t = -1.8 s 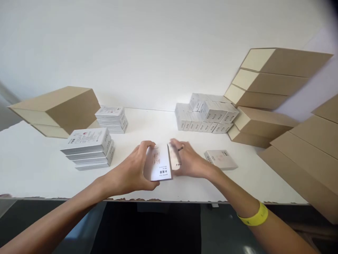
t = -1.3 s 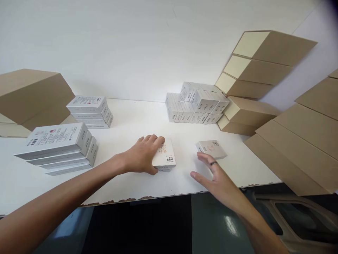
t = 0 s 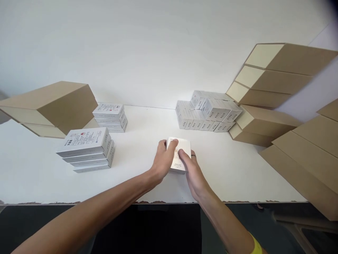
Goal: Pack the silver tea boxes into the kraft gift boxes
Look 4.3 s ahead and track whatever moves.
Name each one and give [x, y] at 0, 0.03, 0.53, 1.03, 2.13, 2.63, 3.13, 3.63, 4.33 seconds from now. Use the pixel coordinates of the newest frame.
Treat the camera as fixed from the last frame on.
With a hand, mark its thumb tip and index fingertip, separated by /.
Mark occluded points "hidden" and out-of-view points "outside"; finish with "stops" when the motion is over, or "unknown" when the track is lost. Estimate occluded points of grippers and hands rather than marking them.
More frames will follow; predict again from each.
small silver tea box: [177, 170] [178, 169] [183, 156] [191, 147] [220, 110] [216, 110] stops
small silver tea box: [177, 173] [178, 171] [179, 149] [184, 142] [203, 110] [203, 109] [201, 108] [175, 111] [194, 97]
small silver tea box: [179, 153] [180, 151] [182, 171] [192, 161] [224, 111] [222, 110] stops
left hand: [174, 139]/[172, 142] [177, 137]/[174, 140] [176, 190]/[171, 147] [190, 176]/[180, 141] [210, 115]/[202, 102] [200, 117]/[198, 99] [205, 116]/[197, 100] [181, 116]/[173, 103] [200, 104]/[187, 87]
right hand: [181, 148]/[181, 145] [182, 146]/[182, 141] [177, 185]/[182, 149] [182, 178]/[182, 145] [186, 179]/[186, 166] [185, 181]/[183, 168] [181, 181]/[178, 171] [180, 181]/[178, 171] [180, 184]/[177, 173]

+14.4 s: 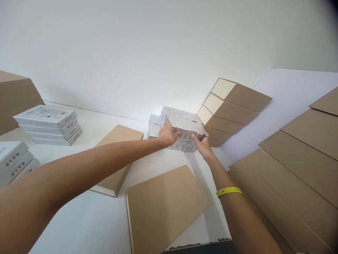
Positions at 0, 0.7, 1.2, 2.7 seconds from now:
stack of five kraft gift boxes: [298, 169] [298, 169] [298, 169] [282, 125]
left hand: [180, 133]/[172, 126] [177, 135]/[171, 125] [203, 151]/[201, 148] [222, 167]/[216, 166]
right hand: [194, 134]/[197, 130] [197, 135]/[198, 133] [286, 245]/[297, 244] [257, 162]/[257, 162]

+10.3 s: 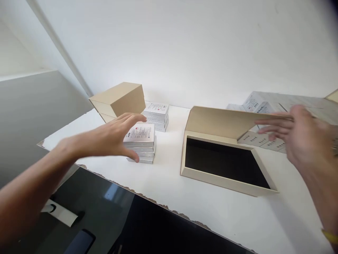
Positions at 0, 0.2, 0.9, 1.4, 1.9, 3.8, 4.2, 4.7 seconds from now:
kraft gift box: [220, 168] [219, 167] [236, 178] [245, 183] stops
silver tea box with red mark: [140, 133] [145, 135] [158, 130] [217, 155] [228, 174] [234, 173] [213, 186] hidden
pair of silver tea boxes: [143, 149] [143, 150] [176, 148] [234, 177] outside hidden hidden outside
left hand: [141, 158]/[147, 124] [140, 150]/[150, 127] [174, 135]/[172, 144] [243, 149]/[244, 167] [229, 165]/[224, 155] [210, 192]/[247, 177] [253, 205]/[260, 196] [250, 209]/[231, 186]

